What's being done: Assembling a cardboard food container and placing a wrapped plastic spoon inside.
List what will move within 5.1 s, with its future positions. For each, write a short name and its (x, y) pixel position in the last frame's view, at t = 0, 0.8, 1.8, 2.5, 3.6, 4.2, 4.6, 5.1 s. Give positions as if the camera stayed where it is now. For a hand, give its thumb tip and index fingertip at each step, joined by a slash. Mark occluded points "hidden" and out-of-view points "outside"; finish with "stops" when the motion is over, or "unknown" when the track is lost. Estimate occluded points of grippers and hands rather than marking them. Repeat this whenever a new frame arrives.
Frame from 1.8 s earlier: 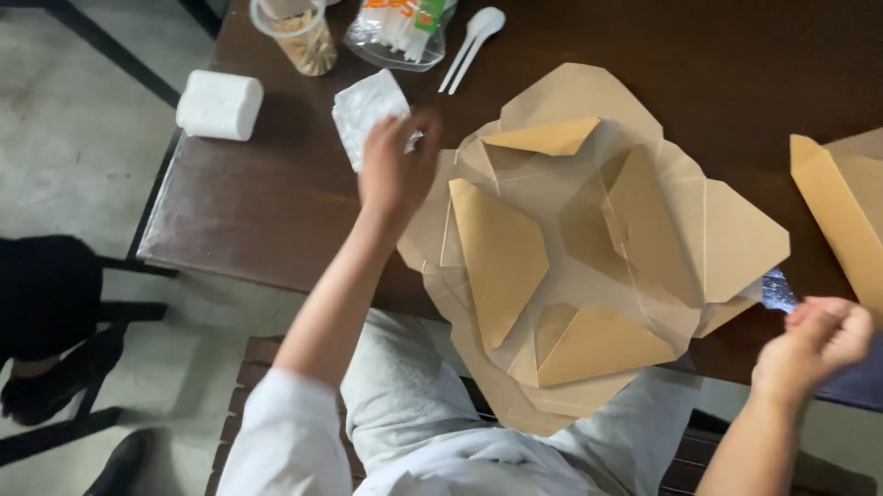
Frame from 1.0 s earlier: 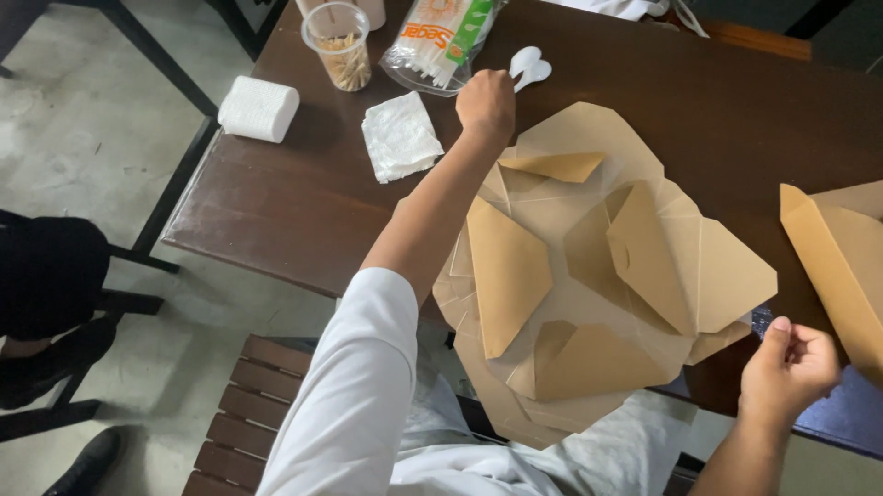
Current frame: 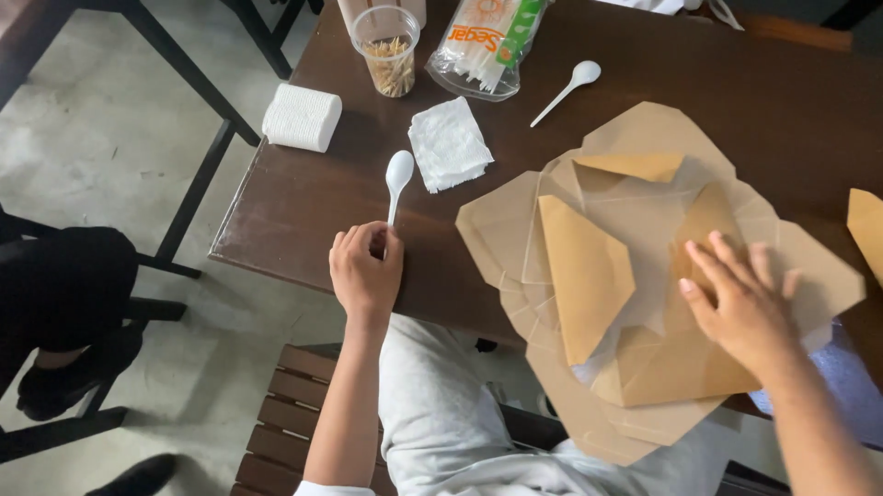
white plastic spoon: (395, 193) (385, 187) (363, 183) (330, 213) (345, 186) (347, 184) (351, 191) (423, 231)
white paper napkin: (450, 143) (447, 142) (424, 135) (410, 245) stops
wooden toothpick: hidden hidden hidden hidden hidden hidden (458, 195) (596, 257)
left hand: (384, 233)/(390, 237) (376, 226)/(383, 225) (364, 226)/(373, 228) (345, 253)/(353, 254) (353, 235)/(358, 235) (351, 226)/(358, 228) (354, 232)/(357, 232) (398, 267)/(404, 266)
right hand: (686, 283)/(690, 243) (470, 115)/(470, 117) (436, 114)/(443, 110) (442, 237)/(433, 205) (404, 36)/(402, 31) (397, 40)/(398, 43) (461, 172)/(465, 167) (606, 271)/(621, 268)

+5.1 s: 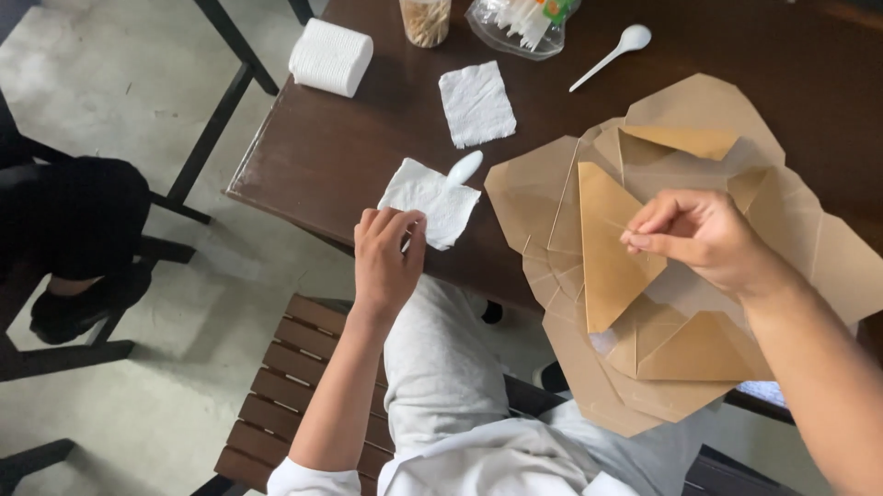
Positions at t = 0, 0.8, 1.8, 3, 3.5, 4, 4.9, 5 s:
white plastic spoon: (450, 186) (411, 187) (417, 180) (458, 212) (515, 230) (450, 245) (441, 263) (439, 264)
white paper napkin: (430, 203) (430, 203) (430, 203) (426, 204) (429, 207) (419, 216) stops
wooden toothpick: (625, 230) (498, 234) (518, 205) (439, 234) hidden hidden hidden hidden
left hand: (417, 224)/(423, 224) (388, 232)/(396, 235) (395, 218)/(403, 222) (426, 229)/(425, 211) (454, 262)/(443, 208) (434, 280)/(414, 222) (430, 267)/(418, 261) (429, 264)/(417, 264)
right hand: (633, 247)/(649, 244) (518, 227)/(514, 228) (542, 201)/(536, 198) (481, 213)/(473, 208) (527, 233)/(523, 227) (458, 248)/(452, 243) (448, 267)/(438, 265) (447, 268)/(439, 267)

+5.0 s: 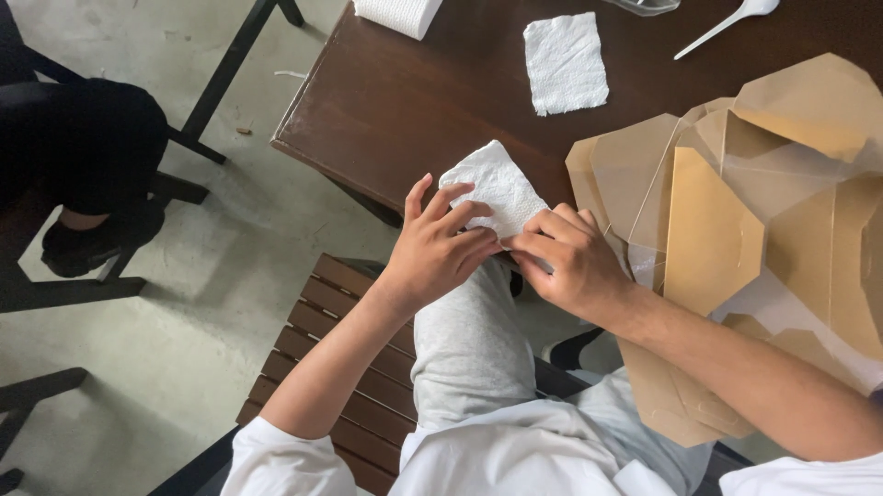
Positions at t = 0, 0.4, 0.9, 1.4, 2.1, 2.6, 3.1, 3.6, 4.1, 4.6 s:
white plastic spoon: (510, 247) (514, 245) (512, 258) (546, 258) (690, 319) (754, 387) (780, 436) (759, 416) (735, 397) (736, 414)
white paper napkin: (494, 193) (498, 192) (497, 204) (499, 203) (648, 283) (687, 366) (695, 433) (723, 438) (698, 359) (689, 368)
left hand: (501, 245)/(484, 243) (509, 241)/(493, 237) (499, 257)/(491, 251) (505, 247)/(493, 246) (649, 327)/(640, 331) (642, 327)/(634, 324) (713, 444)/(679, 446) outside (688, 491)/(674, 416) (672, 419)/(675, 408)
right hand: (518, 252)/(512, 250) (516, 248)/(517, 250) (513, 260)/(511, 261) (533, 261)/(544, 228) (638, 321)/(627, 311) (722, 387)/(697, 380) (734, 443)/(715, 447) (719, 415)/(708, 427) (728, 393)/(705, 397) (711, 397)/(689, 408)

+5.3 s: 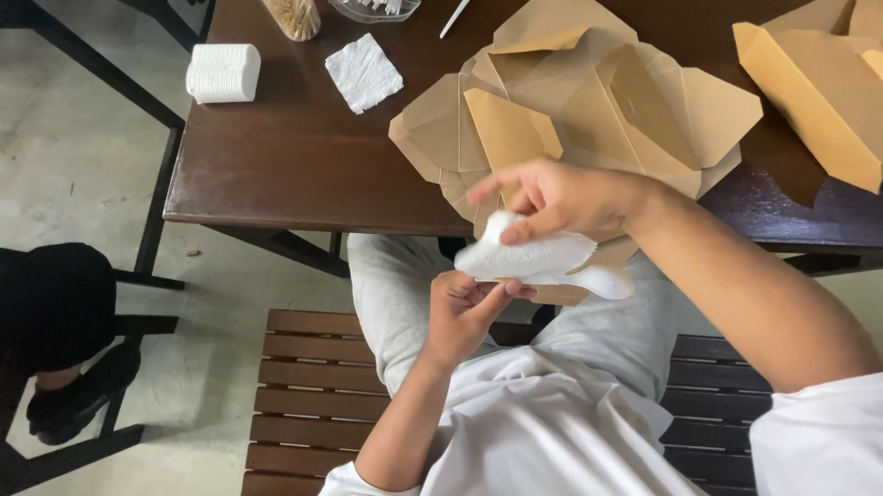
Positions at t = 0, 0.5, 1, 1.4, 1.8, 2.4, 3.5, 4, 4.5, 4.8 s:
white plastic spoon: (559, 280) (539, 256) (562, 267) (580, 256) (592, 259) (550, 277) (480, 237) (359, 160) (352, 185) (349, 183)
white paper napkin: (524, 252) (516, 280) (530, 289) (563, 291) (570, 286) (537, 315) (521, 266) (394, 147) (364, 169) (356, 175)
left hand: (525, 286)/(527, 278) (504, 273)/(501, 259) (514, 294)/(512, 274) (533, 290)/(546, 286) (536, 293)/(550, 290) (569, 289)/(556, 268) (475, 221)/(488, 224) (356, 155)/(350, 158) (355, 209)/(354, 196) (355, 195)/(350, 187)
right hand: (503, 238)/(474, 206) (529, 293)/(508, 289) (581, 318)/(558, 285) (621, 270)/(624, 246) (571, 271)/(568, 274) (535, 295)/(546, 311) (516, 234)/(511, 228) (383, 129)/(387, 132) (366, 158)/(369, 166) (362, 163)/(368, 166)

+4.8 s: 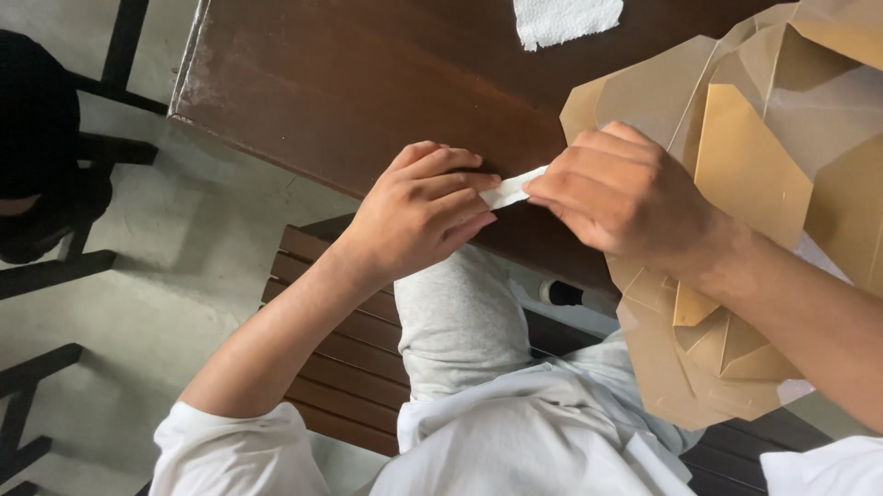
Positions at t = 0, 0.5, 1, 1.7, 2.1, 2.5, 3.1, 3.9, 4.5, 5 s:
white plastic spoon: (497, 197) (517, 200) (503, 201) (506, 198) (523, 222) (600, 240) outside outside outside outside
white paper napkin: (513, 189) (529, 200) (522, 189) (526, 197) (551, 234) (636, 252) outside outside outside outside
left hand: (495, 211)/(490, 194) (487, 196)/(511, 196) (487, 215)/(504, 185) (485, 197)/(517, 147) (513, 221)/(533, 167) (606, 243)/(577, 250) (881, 154)/(816, 177) outside/(878, 180) outside outside
right hand: (535, 180)/(546, 195) (539, 184)/(546, 193) (525, 158)/(539, 170) (507, 221)/(541, 194) (534, 209)/(578, 219) (611, 220)/(647, 237) (869, 127)/(835, 101) outside outside outside

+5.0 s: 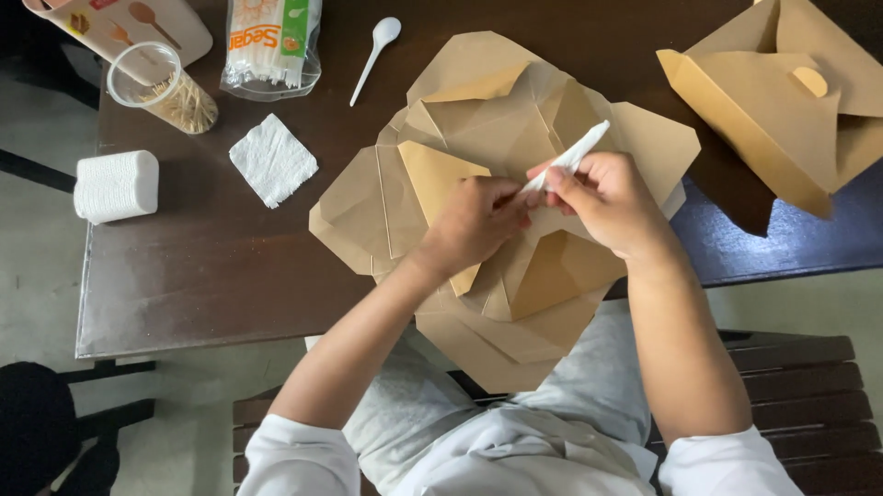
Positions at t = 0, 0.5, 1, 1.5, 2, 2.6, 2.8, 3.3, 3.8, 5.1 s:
white plastic spoon: (546, 176) (570, 139) (547, 175) (497, 193) (499, 204) (497, 197) (492, 190) (509, 199) stops
white paper napkin: (570, 157) (595, 116) (539, 134) (498, 147) (503, 160) (493, 194) (491, 187) (509, 188) stops
brown cardboard food container: (513, 193) (513, 193) (513, 193) (513, 193) (513, 193) (513, 193) (513, 193) (511, 192) (521, 204) (518, 210)
left hand: (530, 198)/(519, 221) (567, 176)/(540, 173) (522, 229)/(516, 166) (484, 202)/(466, 166) (480, 204)/(461, 178) (486, 201)/(463, 179) (496, 200)/(468, 172) (497, 226)/(477, 163) (515, 289)/(503, 224) (485, 318)/(471, 254)
right hand: (542, 169)/(534, 180) (564, 133)/(564, 113) (536, 145)/(524, 128) (503, 165)/(509, 120) (505, 175)/(511, 152) (509, 174)/(510, 161) (509, 167)/(512, 151) (592, 226)/(597, 181) (593, 131)/(580, 111) (530, 116)/(516, 113)

